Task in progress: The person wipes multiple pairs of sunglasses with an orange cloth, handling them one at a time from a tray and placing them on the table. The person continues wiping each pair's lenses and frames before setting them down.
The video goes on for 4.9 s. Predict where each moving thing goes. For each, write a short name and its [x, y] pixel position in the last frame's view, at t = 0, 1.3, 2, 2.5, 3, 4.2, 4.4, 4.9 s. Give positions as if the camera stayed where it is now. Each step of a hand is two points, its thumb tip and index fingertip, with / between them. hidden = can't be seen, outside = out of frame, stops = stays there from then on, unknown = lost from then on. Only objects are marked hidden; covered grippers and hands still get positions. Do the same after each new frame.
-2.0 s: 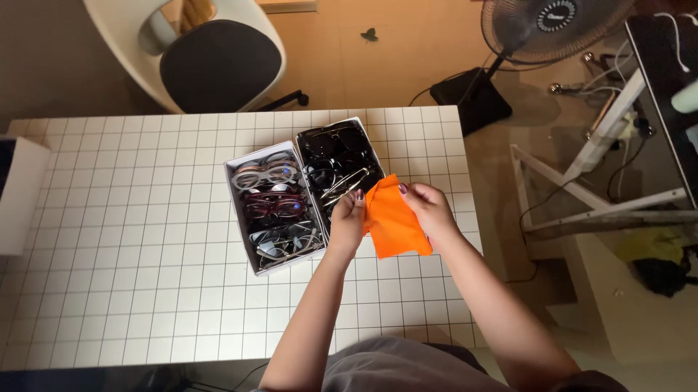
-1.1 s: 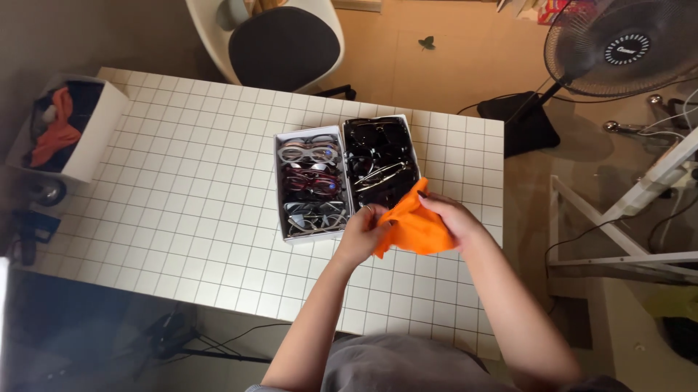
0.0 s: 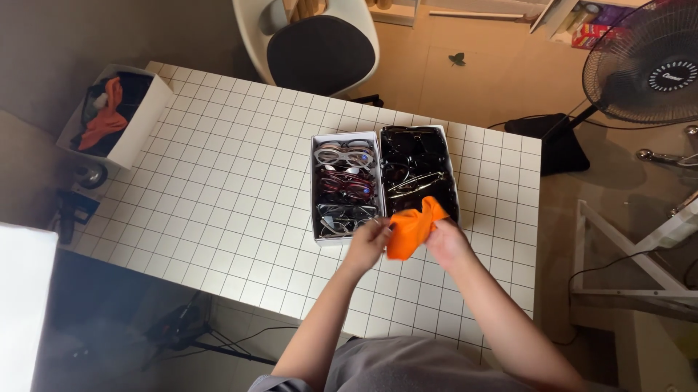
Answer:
orange cleaning cloth: [412, 228] [459, 216] [469, 205] [450, 202] [437, 225] [461, 186] [458, 196] [454, 194]
thin metal-framed sunglasses: [416, 186] [422, 173] [419, 180] [429, 200] [403, 188] [405, 191] [408, 193] [405, 180]
left hand: [389, 231]/[392, 224] [410, 183]/[410, 183] [406, 173]/[409, 179] [412, 195]/[416, 200] [382, 179]/[388, 180] [402, 222]/[397, 184] [397, 222]/[394, 181] [398, 210]/[388, 170]
right hand: [435, 215]/[424, 200] [485, 210]/[471, 198] [499, 203]/[479, 188] [446, 198]/[434, 189] [451, 211]/[443, 199] [459, 188]/[458, 179] [480, 194]/[455, 178] [472, 186]/[448, 172]

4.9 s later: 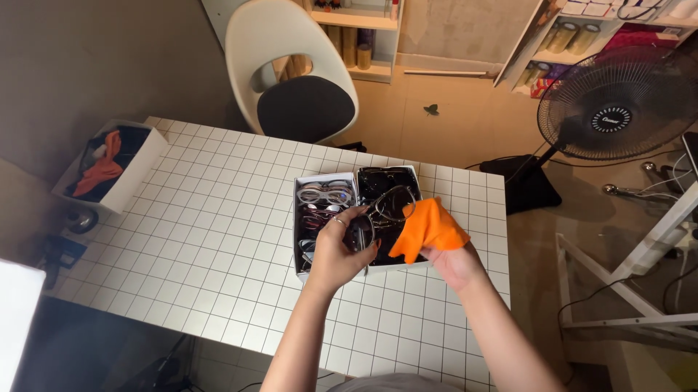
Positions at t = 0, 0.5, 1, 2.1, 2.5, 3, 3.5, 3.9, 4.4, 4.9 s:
orange cleaning cloth: [429, 229] [417, 219] [425, 215] [456, 222] [413, 243] [419, 240] [418, 244] [451, 236] [420, 242] [445, 225]
thin metal-framed sunglasses: [376, 217] [385, 221] [394, 226] [392, 216] [427, 210] [425, 211] [417, 209] [416, 209] [422, 210] [417, 225]
left hand: [375, 245]/[363, 209] [383, 248]/[376, 208] [395, 250]/[388, 212] [389, 250]/[371, 213] [410, 249]/[404, 208] [422, 248]/[407, 214] [412, 255]/[403, 212] [410, 253]/[401, 208] [411, 257]/[405, 213] [416, 267]/[410, 223]
right hand: [443, 220]/[422, 208] [425, 214]/[420, 197] [419, 217]/[421, 202] [459, 214]/[452, 205] [406, 242]/[406, 223] [417, 226]/[411, 221] [407, 245]/[404, 243] [456, 228]/[447, 218] [420, 233]/[412, 236] [439, 221]/[437, 203]

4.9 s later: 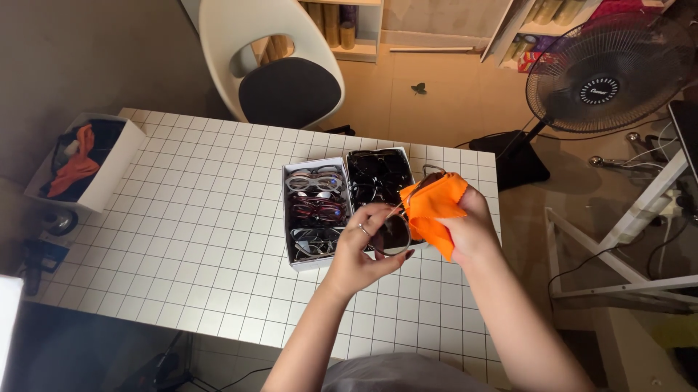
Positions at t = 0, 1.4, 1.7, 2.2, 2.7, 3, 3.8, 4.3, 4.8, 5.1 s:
orange cleaning cloth: [435, 209] [457, 202] [439, 214] [459, 236] [441, 247] [455, 239] [473, 273] [476, 256] [404, 217] [404, 214]
thin metal-framed sunglasses: [407, 211] [410, 217] [393, 211] [370, 210] [392, 213] [419, 204] [455, 238] [453, 238] [431, 243] [431, 243]
left hand: [407, 254]/[399, 209] [392, 250]/[391, 204] [371, 237]/[357, 187] [338, 230]/[330, 182] [364, 229]/[358, 180] [392, 219]/[380, 186] [434, 263]/[423, 230] [416, 253]/[419, 246] [348, 203]/[339, 189] [349, 202]/[342, 189]
right hand: [429, 206]/[427, 187] [464, 191]/[454, 175] [441, 198]/[430, 187] [462, 199]/[446, 215] [439, 203]/[418, 202] [457, 206]/[450, 203] [478, 249]/[476, 243] [487, 239]/[488, 232] [403, 196]/[405, 188] [402, 192]/[402, 187]

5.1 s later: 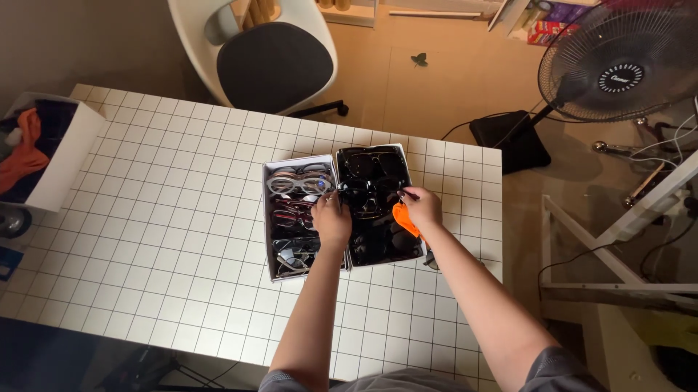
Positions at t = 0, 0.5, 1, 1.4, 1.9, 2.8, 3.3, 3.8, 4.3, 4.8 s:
orange cleaning cloth: [405, 219] [404, 218] [406, 213] [416, 204] [429, 244] [420, 229] [408, 238] [398, 240] [401, 232] [393, 250]
thick dark-framed sunglasses: [371, 196] [371, 194] [376, 188] [382, 177] [384, 212] [347, 235] [359, 245] [363, 256] [365, 263] [355, 276]
left hand: [344, 205]/[336, 189] [342, 200]/[338, 186] [345, 194]/[340, 183] [344, 181]/[339, 168] [324, 219]/[334, 213] [343, 269]/[320, 231] [360, 277]/[331, 239] [362, 285]/[338, 248] [367, 298]/[342, 257] [355, 306]/[333, 262]
right hand: [403, 195]/[404, 189] [401, 193]/[406, 188] [409, 187]/[409, 180] [421, 175]/[422, 173] [449, 209]/[418, 205] [434, 220]/[419, 208] [426, 221]/[405, 205] [403, 241]/[397, 212] [409, 215]/[405, 204] [384, 243]/[383, 218]

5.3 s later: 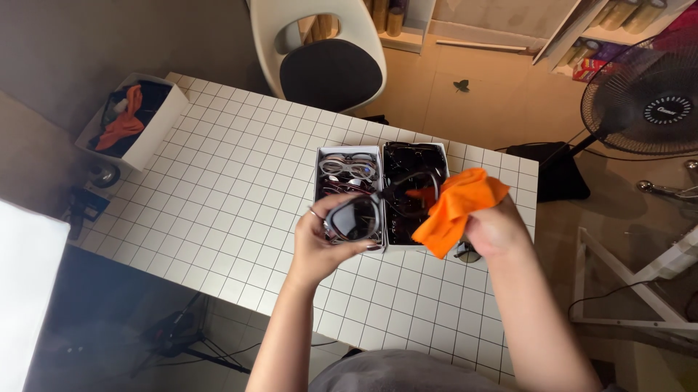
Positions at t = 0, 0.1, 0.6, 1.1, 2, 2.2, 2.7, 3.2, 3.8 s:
orange cleaning cloth: [460, 207] [457, 208] [400, 223] [393, 221] [420, 224] [411, 229] [421, 234] [417, 228] [450, 203]
thick dark-framed sunglasses: [383, 203] [379, 198] [422, 178] [421, 174] [422, 186] [432, 186] [426, 195] [428, 189] [418, 207]
left hand: [373, 245]/[356, 199] [370, 241]/[351, 192] [404, 228]/[392, 190] [402, 226]/[389, 187] [406, 233]/[395, 194] [411, 228]/[403, 199] [410, 234]/[403, 198] [408, 234]/[399, 202] [410, 248]/[401, 207]
right hand: [458, 199]/[453, 186] [453, 203]/[441, 191] [405, 208]/[405, 198] [398, 214]/[397, 195] [423, 215]/[416, 196] [401, 223]/[398, 199] [407, 240]/[400, 213] [426, 214]/[419, 203] [450, 202]/[452, 180]

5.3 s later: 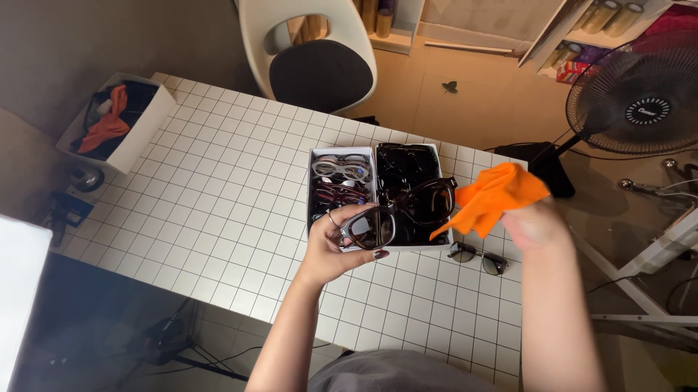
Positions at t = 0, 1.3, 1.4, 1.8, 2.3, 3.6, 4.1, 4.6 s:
orange cleaning cloth: [496, 198] [439, 224] [430, 227] [460, 223] [477, 190] [444, 204] [423, 230] [448, 227]
thick dark-framed sunglasses: [398, 213] [407, 229] [402, 231] [403, 224] [401, 201] [400, 201] [401, 205] [413, 195]
left hand: [378, 255]/[372, 210] [402, 255]/[398, 194] [412, 257]/[414, 206] [395, 245]/[390, 209] [390, 228]/[374, 191] [398, 220]/[376, 180] [406, 219]/[394, 174] [388, 200]/[380, 166]
right hand: [500, 198]/[487, 176] [433, 225]/[428, 214] [428, 232]/[420, 221] [455, 218]/[447, 210] [465, 190]/[467, 178] [441, 211]/[435, 176] [407, 209]/[409, 191] [461, 188]/[450, 191]

